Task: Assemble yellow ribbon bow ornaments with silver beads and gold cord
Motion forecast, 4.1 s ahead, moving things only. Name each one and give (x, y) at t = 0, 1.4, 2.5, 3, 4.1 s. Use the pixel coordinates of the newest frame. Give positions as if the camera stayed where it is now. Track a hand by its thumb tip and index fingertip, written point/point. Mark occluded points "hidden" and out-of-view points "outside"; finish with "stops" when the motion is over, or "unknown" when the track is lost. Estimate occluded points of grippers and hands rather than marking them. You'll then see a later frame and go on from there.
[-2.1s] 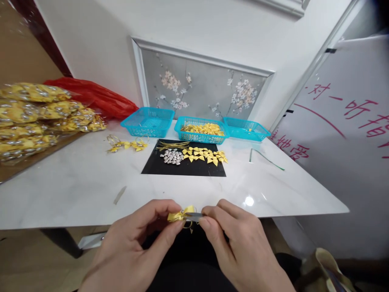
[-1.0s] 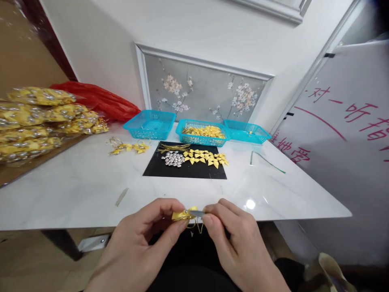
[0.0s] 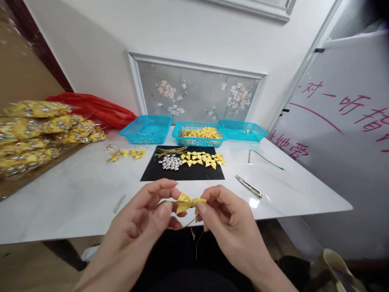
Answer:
yellow bow ornament with bead and loop: (190, 203) (188, 220) (185, 213) (173, 213) (163, 235)
left hand: (173, 202)/(174, 189) (182, 214)/(191, 224) (183, 215)/(183, 212) (162, 215)/(162, 200) (143, 228)/(144, 224)
right hand: (197, 201)/(200, 209) (206, 212)/(192, 230) (192, 216)/(189, 202) (182, 210)/(179, 215) (183, 231)/(171, 241)

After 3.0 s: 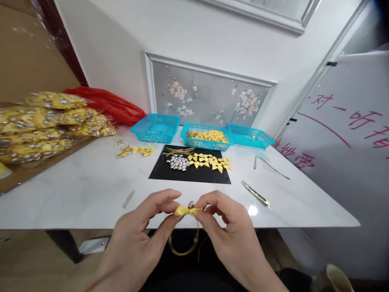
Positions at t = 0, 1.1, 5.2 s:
yellow bow ornament with bead and loop: (188, 211) (166, 237) (127, 149)
needle with yellow thread: (200, 249) (200, 249) (201, 185)
left hand: (177, 212)/(177, 197) (162, 222)/(161, 218) unknown
right hand: (198, 209)/(195, 213) (200, 229)/(190, 238) (208, 179)/(210, 188)

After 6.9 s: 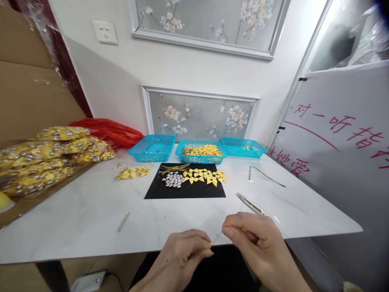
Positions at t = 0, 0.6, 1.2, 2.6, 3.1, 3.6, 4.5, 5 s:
needle with yellow thread: (217, 238) (206, 228) (208, 223) (299, 247) (267, 217) (241, 192) (193, 201) (191, 211)
yellow ribbon bow: (188, 179) (188, 179) (188, 179) (188, 179) (188, 177) (206, 179) (191, 197) (187, 203)
left hand: (213, 245)/(219, 260) (190, 227)/(175, 237) (185, 225)/(167, 232) (183, 179)/(180, 181) (192, 176)/(190, 173) (200, 175)/(203, 178) (193, 185)/(193, 188) (184, 208)/(183, 197)
right hand: (224, 224)/(226, 247) (223, 220)/(225, 238) (238, 212)/(239, 225) (361, 217)/(366, 227) unknown

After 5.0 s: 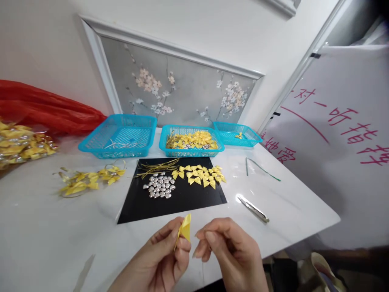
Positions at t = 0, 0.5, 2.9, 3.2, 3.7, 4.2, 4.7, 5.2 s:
needle with yellow thread: (202, 268) (232, 258) outside outside outside outside outside outside
yellow ribbon bow: (184, 229) (207, 238) (235, 269) (234, 271) (235, 272) (236, 275) (236, 279) (236, 281)
left hand: (180, 237)/(180, 226) (199, 254)/(207, 240) (243, 270)/(234, 271) (240, 272)/(233, 274) (234, 272)/(234, 277) (237, 270)/(234, 277) (239, 276)/(237, 282) (236, 276)/(235, 283)
right hand: (207, 228)/(199, 234) (242, 249)/(225, 250) (248, 265)/(243, 268) (240, 265)/(234, 279) (240, 270)/(236, 281) (245, 270)/(246, 272) (241, 272)/(235, 283) (246, 273)/(237, 288)

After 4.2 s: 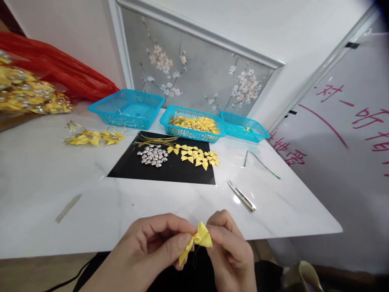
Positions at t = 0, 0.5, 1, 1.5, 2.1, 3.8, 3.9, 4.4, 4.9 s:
needle with yellow thread: (195, 260) (194, 262) (193, 263) (193, 264) (187, 253) hidden (248, 245) (172, 235) (184, 246)
yellow ribbon bow: (196, 239) (196, 243) (195, 246) (194, 247) (189, 235) (137, 189) (136, 188) (174, 219) (167, 214)
left hand: (194, 230)/(192, 238) (194, 236)/(194, 244) (193, 236)/(193, 245) (193, 239)/(193, 248) (189, 232)/(189, 238) (134, 190)/(136, 189) (132, 189)/(134, 187) (168, 215)/(173, 218) (166, 206)/(172, 212)
right hand: (206, 237)/(201, 233) (201, 238)/(191, 244) (206, 239)/(191, 247) (206, 238)/(191, 248) (217, 230)/(207, 213) unknown

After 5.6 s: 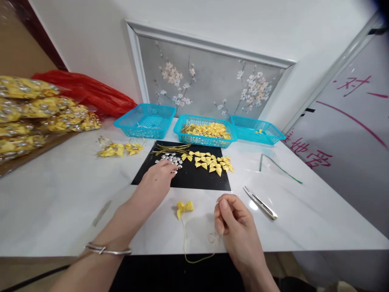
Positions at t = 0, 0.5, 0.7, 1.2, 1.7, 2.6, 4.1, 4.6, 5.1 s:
needle with yellow thread: (199, 260) (202, 258) (202, 256) (198, 255) (198, 256) (212, 228) hidden (236, 237) (205, 256)
yellow ribbon bow: (185, 208) (185, 208) (185, 208) (185, 208) (185, 208) (185, 208) (189, 202) (203, 226) (198, 234)
silver bead: hidden (179, 167) (188, 197) (188, 222) (194, 227) (181, 215) (184, 207) (197, 233) (203, 245)
left hand: (180, 171)/(180, 172) (184, 172)/(185, 173) (189, 194)/(191, 194) (188, 222)/(186, 218) (196, 228)/(195, 226) (183, 214)/(182, 217) (183, 207)/(185, 212) (193, 230)/(195, 229) (199, 241)/(205, 245)
right hand: (221, 197)/(216, 208) (217, 200)/(213, 210) (207, 209)/(204, 218) (206, 220)/(193, 227) (207, 224)/(193, 228) (275, 224)/(269, 231) unknown

